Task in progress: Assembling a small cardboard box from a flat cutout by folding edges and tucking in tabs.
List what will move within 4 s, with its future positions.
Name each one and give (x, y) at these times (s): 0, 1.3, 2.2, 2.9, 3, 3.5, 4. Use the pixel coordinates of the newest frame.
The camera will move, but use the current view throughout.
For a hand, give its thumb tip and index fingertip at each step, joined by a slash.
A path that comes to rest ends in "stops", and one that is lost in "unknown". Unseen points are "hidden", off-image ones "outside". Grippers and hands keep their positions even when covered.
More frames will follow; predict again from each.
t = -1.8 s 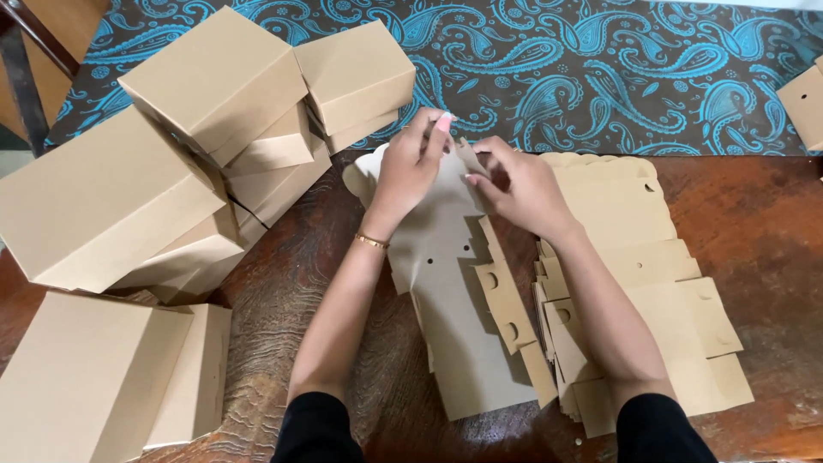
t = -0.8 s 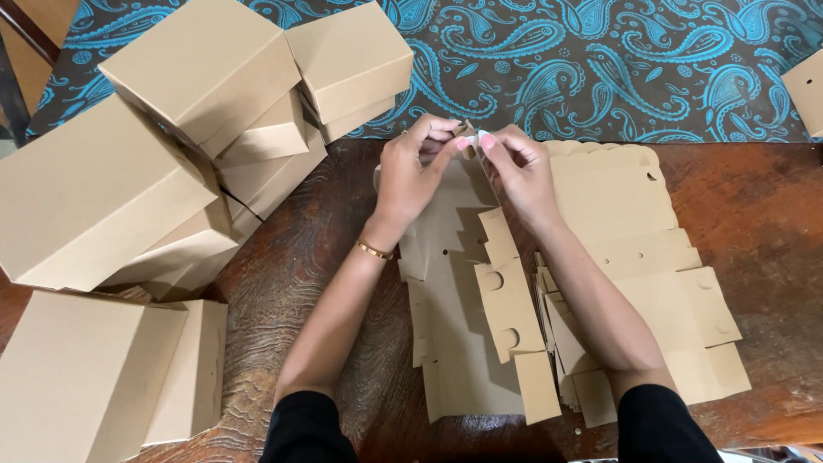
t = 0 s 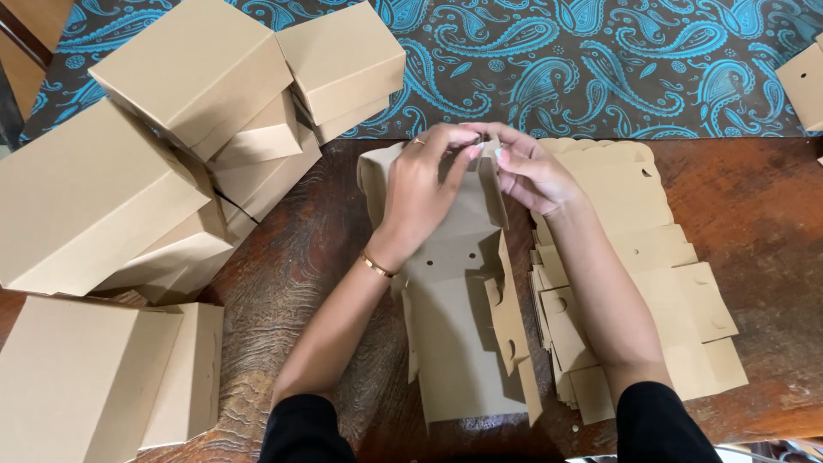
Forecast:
brown cardboard box cutout: (457, 280) (461, 255) (455, 219) (482, 246) (486, 246) (480, 243) (483, 239)
left hand: (475, 148)/(471, 136) (457, 143)/(454, 123) (450, 146)/(408, 97) (488, 206)/(488, 143) (486, 190)/(467, 142) (476, 156)/(467, 162) (479, 156)/(473, 154)
right hand: (497, 153)/(470, 128) (507, 155)/(494, 119) (540, 123)/(537, 138) (549, 138)/(545, 155) (532, 141)/(529, 155) (501, 157)/(487, 168) (498, 161)/(492, 162)

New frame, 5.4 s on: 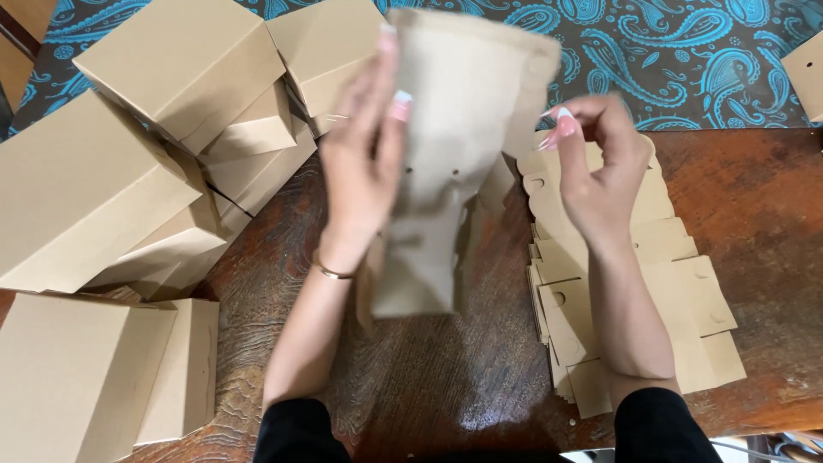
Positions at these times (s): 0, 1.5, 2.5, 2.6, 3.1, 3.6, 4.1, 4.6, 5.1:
brown cardboard box cutout: (444, 167) (450, 161) (461, 122) (457, 122) (455, 122) (451, 125) (440, 120) (445, 151) (444, 157)
left hand: (397, 105)/(389, 52) (418, 141)/(386, 157) (466, 173)/(471, 122) (459, 168)/(468, 120) (456, 168)/(469, 114) (459, 167)/(469, 114) (465, 164)/(470, 115) (482, 160)/(463, 122) (480, 169)/(473, 144)
right hand: (563, 114)/(556, 127) (478, 211)/(495, 156) (508, 151)/(519, 155) (508, 151)/(519, 157) (502, 153)/(511, 163) (491, 161)/(505, 168) (499, 153)/(501, 133) (514, 136)/(496, 100) (511, 146)/(482, 125)

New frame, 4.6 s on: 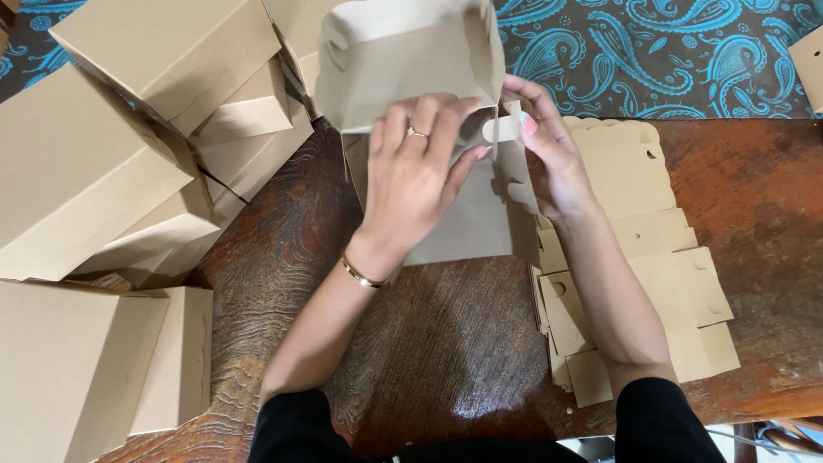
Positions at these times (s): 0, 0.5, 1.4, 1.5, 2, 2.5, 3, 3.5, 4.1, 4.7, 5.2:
brown cardboard box cutout: (450, 135) (448, 141) (444, 139) (447, 135) (516, 127) (501, 109) (532, 118) (536, 119) (514, 125) (508, 117) (506, 112)
left hand: (489, 145)/(470, 105) (485, 155)/(480, 128) (490, 170)/(490, 136) (498, 169)/(498, 126) (443, 118)/(410, 58) (473, 136)/(413, 56) (514, 181)/(474, 78) (512, 203)/(492, 102) (469, 130)/(465, 126) (480, 133)/(470, 133) (482, 147)/(473, 138)
right hand: (522, 120)/(503, 83) (519, 131)/(489, 108) (499, 151)/(481, 99) (509, 141)/(495, 94) (594, 87)/(577, 75) (615, 78)/(629, 67) (545, 130)/(543, 138) (594, 100)/(586, 114) (519, 123)/(521, 130) (495, 133)/(495, 141) (501, 135)/(494, 142)

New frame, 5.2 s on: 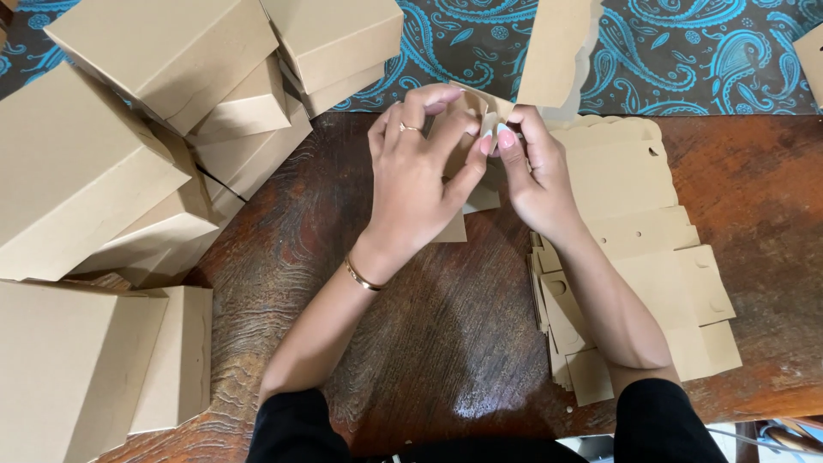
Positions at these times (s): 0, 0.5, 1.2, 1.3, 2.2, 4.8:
brown cardboard box cutout: (508, 109) (494, 112) (505, 117) (505, 118) (496, 97) (473, 124)
left hand: (484, 145)/(474, 136) (502, 144)/(476, 123) (525, 170)/(508, 100) (526, 171)/(514, 99) (498, 154)/(494, 99) (381, 87)/(389, 60)
right hand: (502, 133)/(496, 140) (497, 139)/(476, 112) (524, 122)/(502, 120) (523, 121)/(503, 126) (489, 147)/(482, 133) (677, 340)/(650, 360)

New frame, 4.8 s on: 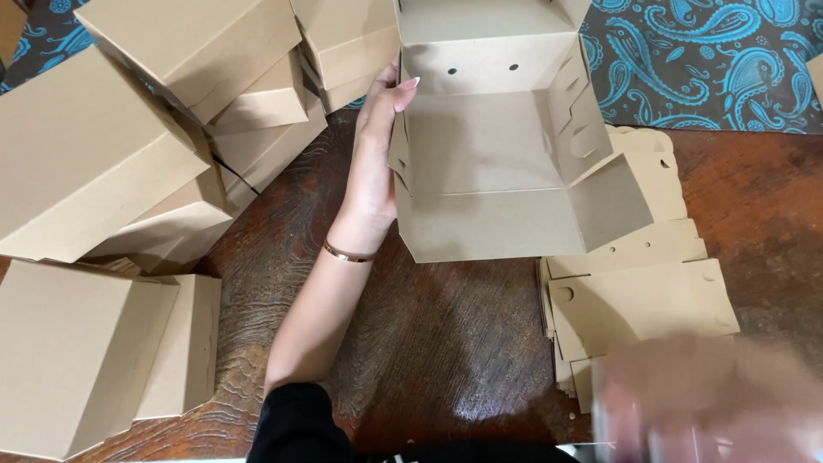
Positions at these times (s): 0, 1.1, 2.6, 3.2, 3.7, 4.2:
brown cardboard box cutout: (495, 129) (471, 129) (459, 139) (450, 147) (444, 151) (464, 145)
left hand: (408, 87)/(414, 60) (570, 247)/(540, 225) (533, 167)/(527, 157) (509, 160)/(505, 134) (505, 163)/(491, 139) (534, 192)/(537, 155)
right hand: (690, 353)/(661, 372) (564, 132)/(564, 153) (545, 152)/(535, 172) (532, 151)/(526, 102) (505, 177)/(511, 106) (564, 115)/(560, 105)

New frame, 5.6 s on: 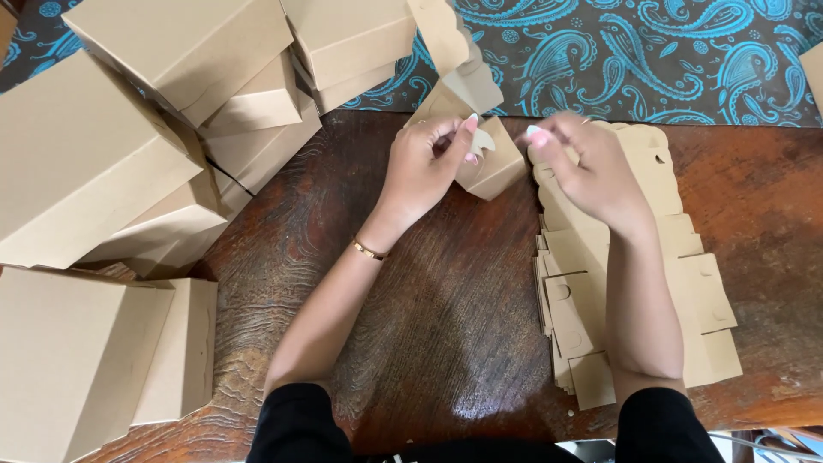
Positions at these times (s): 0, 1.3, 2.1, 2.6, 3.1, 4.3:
brown cardboard box cutout: (469, 122) (487, 125) (505, 124) (507, 122) (520, 114) (505, 115)
left hand: (472, 122)/(473, 152) (471, 144)/(457, 151) (457, 132)/(455, 148) (454, 122)/(460, 146) (479, 141)/(458, 145) (479, 143)/(461, 157)
right hand: (531, 142)/(526, 137) (481, 165)/(482, 137) (488, 163)/(486, 116) (476, 161)/(478, 130) (466, 162)/(483, 137) (473, 160)/(487, 142)

